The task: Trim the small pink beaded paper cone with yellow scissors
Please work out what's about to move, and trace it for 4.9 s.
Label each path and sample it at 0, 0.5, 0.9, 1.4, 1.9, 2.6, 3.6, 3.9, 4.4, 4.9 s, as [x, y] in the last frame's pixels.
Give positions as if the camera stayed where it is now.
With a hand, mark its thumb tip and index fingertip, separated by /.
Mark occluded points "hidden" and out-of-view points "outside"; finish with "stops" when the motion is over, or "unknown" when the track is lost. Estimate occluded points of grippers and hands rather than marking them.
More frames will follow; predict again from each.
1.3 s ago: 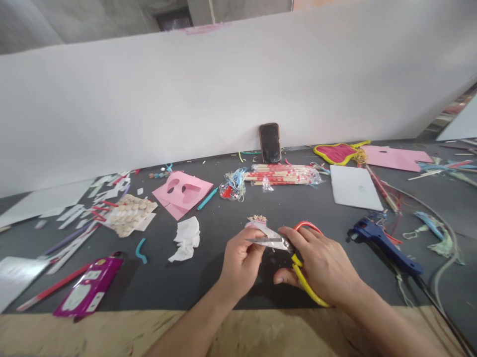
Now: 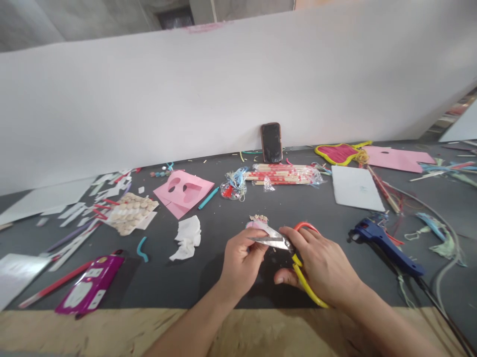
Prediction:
scissors with yellow and red handles: [293, 253] [294, 257] [293, 255] [293, 253] [295, 256] [336, 216] [363, 220] [358, 219] [357, 227] [369, 233]
left hand: [268, 237]/[272, 244] [268, 237]/[270, 250] [268, 235]/[270, 246] [268, 236]/[271, 245] [268, 236]/[271, 247] [247, 223]/[250, 224] [278, 201]/[275, 196] [279, 207]/[279, 210] [281, 233]/[293, 222] [320, 255]/[329, 228]
right hand: [276, 266]/[281, 233] [278, 261]/[287, 249] [278, 258]/[288, 245] [277, 267]/[283, 236] [279, 260]/[292, 253] [315, 213]/[318, 200] [352, 212]/[340, 204] [354, 211]/[334, 206] [383, 201]/[322, 199] [369, 216]/[330, 203]

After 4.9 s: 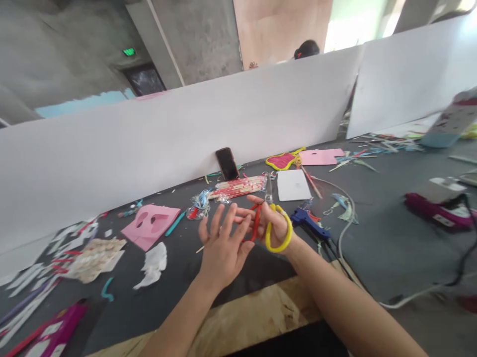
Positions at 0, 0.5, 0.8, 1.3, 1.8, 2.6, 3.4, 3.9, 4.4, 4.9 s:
scissors with yellow and red handles: [269, 213] [247, 227] [246, 233] [293, 276] [256, 246] [226, 241] [224, 246] stops
short thin wooden stick: [200, 250] [200, 250] [200, 250] [198, 243] [196, 234] [193, 234] [201, 240] [202, 243] stops
left hand: [249, 240]/[251, 218] [260, 266]/[245, 233] [257, 288]/[251, 249] [202, 244]/[203, 239] [194, 235]/[201, 233] [194, 233]/[198, 235] [202, 237]/[204, 242] [202, 239]/[204, 246] [203, 241]/[205, 244] [201, 243]/[205, 247]
right hand: [262, 201]/[248, 199] [229, 235]/[236, 206] [229, 246]/[236, 216] [268, 283]/[282, 244] [239, 257]/[246, 231] [220, 257]/[220, 229] [215, 263]/[217, 236] [213, 263]/[218, 240] [212, 259]/[221, 240] [213, 267]/[218, 237]

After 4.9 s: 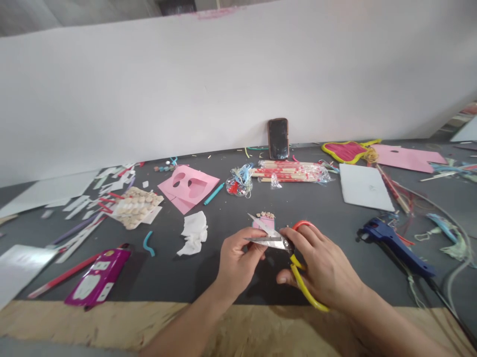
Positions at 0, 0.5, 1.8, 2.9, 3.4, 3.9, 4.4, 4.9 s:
right hand: [278, 271]/[281, 234] [283, 265]/[282, 239] [283, 267]/[283, 241] [279, 269]/[282, 235] [285, 264]/[286, 241] [280, 274]/[283, 232] [278, 271]/[281, 236] [284, 262]/[287, 242]

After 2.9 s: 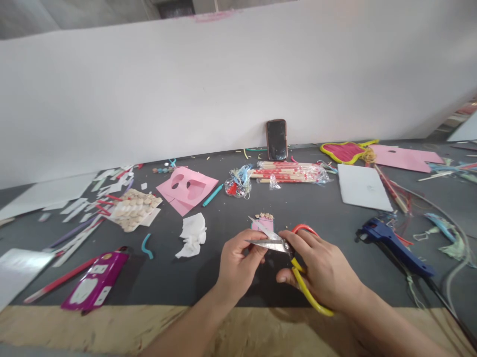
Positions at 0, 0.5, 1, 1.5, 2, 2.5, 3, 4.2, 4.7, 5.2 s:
scissors with yellow and red handles: [292, 256] [294, 256] [293, 254] [293, 257] [296, 259] [293, 255] [295, 259] [295, 258] [296, 252] [339, 230]
left hand: [268, 240]/[269, 245] [269, 243]/[270, 243] [265, 242]/[268, 248] [268, 240]/[269, 250] [268, 242]/[269, 244] [266, 242]/[269, 251] [269, 242]/[273, 251] [269, 243]/[272, 252] [264, 235]/[267, 244] [265, 230]/[266, 237]
right hand: [277, 270]/[281, 236] [283, 265]/[285, 242] [278, 275]/[282, 233] [276, 272]/[279, 237] [283, 263]/[285, 243] [278, 273]/[281, 234] [280, 268]/[282, 241] [281, 268]/[284, 241] [282, 259]/[283, 234] [320, 219]/[316, 209]

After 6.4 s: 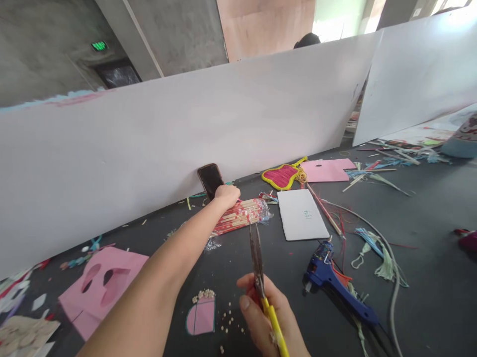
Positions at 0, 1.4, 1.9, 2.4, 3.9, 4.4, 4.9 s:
scissors with yellow and red handles: [265, 301] [258, 300] [272, 299] [256, 314] [221, 352] outside outside
left hand: [239, 200]/[237, 194] [235, 199]/[232, 203] unknown
right hand: [242, 292]/[238, 289] [232, 307]/[238, 294] [244, 300]/[250, 281] [237, 307]/[240, 288] outside/[210, 322] outside/[203, 338] outside/[208, 349]

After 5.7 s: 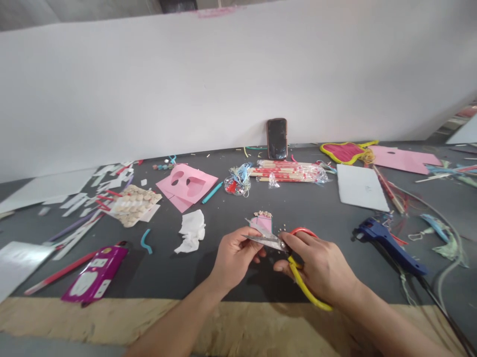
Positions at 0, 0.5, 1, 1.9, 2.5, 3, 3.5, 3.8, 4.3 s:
left hand: [265, 238]/[265, 242] [264, 236]/[264, 241] [264, 238]/[266, 246] [263, 239]/[264, 246] [266, 239]/[267, 247] [263, 237]/[264, 249] [266, 238]/[267, 249] [267, 239]/[266, 243] [264, 246]/[268, 253]
right hand: [277, 263]/[281, 240] [276, 262]/[282, 237] [276, 265]/[280, 239] [273, 276]/[280, 235] [279, 259]/[283, 244] [272, 274]/[280, 233] [279, 260]/[280, 241] [277, 258]/[281, 238] [272, 275]/[277, 237]

